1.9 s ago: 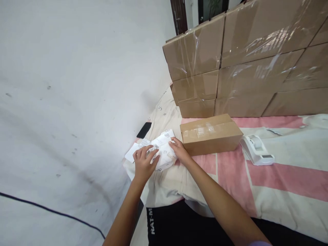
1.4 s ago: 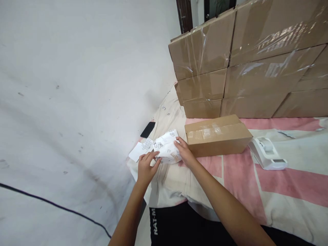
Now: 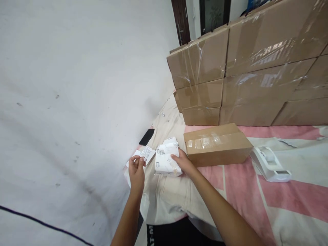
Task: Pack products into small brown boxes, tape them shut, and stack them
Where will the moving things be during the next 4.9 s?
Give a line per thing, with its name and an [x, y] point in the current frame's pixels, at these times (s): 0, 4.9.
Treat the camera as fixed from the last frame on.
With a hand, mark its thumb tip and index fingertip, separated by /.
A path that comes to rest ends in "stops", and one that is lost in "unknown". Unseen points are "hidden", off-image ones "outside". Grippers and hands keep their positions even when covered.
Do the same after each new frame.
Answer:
white paper sheet with drawn stickers: [168, 157] [178, 145]
small taped brown box: [217, 145] [203, 147]
small paper sticker: [143, 159] [270, 141]
left hand: [142, 157]/[140, 159] [245, 161]/[233, 140]
right hand: [170, 155]/[170, 149] [265, 139]/[263, 145]

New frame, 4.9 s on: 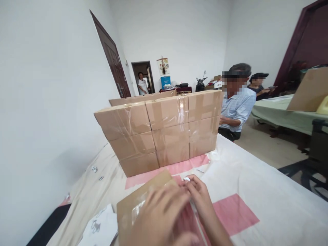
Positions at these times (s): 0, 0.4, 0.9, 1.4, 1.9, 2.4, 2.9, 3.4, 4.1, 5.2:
small taped brown box: [143, 208] [154, 207] [162, 203] stops
small paper sticker: [187, 179] [185, 192] hidden hidden hidden hidden hidden hidden hidden hidden
left hand: [174, 215]/[164, 191] [174, 214]/[170, 182] [170, 206]/[168, 183] stops
right hand: [183, 180]/[185, 184] [183, 195]/[182, 196] [188, 205]/[180, 205] [188, 210]/[184, 213] [190, 212]/[188, 217] [189, 210]/[185, 214] [187, 210]/[186, 216] [188, 209]/[183, 211] [188, 209]/[184, 213] [188, 210]/[186, 215]

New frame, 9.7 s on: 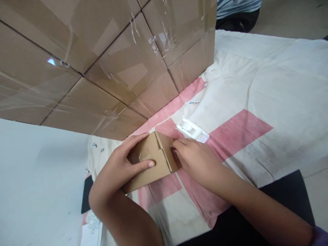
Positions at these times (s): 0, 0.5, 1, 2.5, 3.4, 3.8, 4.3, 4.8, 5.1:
small taped brown box: [146, 161] [145, 162] [143, 163] [139, 165] [139, 165] [138, 165] [139, 165] [136, 168] [135, 167]
right hand: [183, 151]/[179, 157] [184, 152]/[179, 155] [181, 150]/[178, 158] [185, 155]/[177, 155] [182, 150]/[178, 153] [180, 152]/[175, 155] [178, 151]/[175, 154] stops

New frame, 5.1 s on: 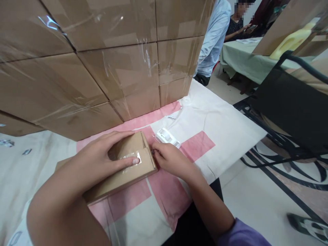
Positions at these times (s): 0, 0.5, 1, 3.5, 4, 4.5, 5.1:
brown box with scalloped flaps: hidden hidden hidden outside outside outside [111, 172]
right hand: [157, 152]/[156, 158] [154, 151]/[153, 157] [150, 149]/[151, 155] unknown

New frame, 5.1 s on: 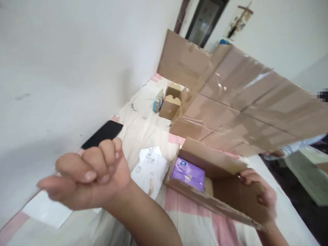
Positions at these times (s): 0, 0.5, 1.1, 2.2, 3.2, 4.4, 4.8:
brown box with scalloped flaps: [215, 183] [212, 189] [213, 191] [207, 170] stops
purple tissue pack: [188, 174] [224, 198] hidden hidden hidden hidden hidden
left hand: [39, 161]/[90, 181] [210, 178]/[202, 182] [216, 194]/[213, 189] [245, 207]/[250, 191] [238, 208]/[232, 178] stops
right hand: [268, 191]/[249, 186] [256, 211]/[241, 190] [257, 198]/[252, 189] [245, 187]/[241, 190] [250, 202]/[248, 205] [251, 212]/[248, 218] [248, 210]/[248, 218]

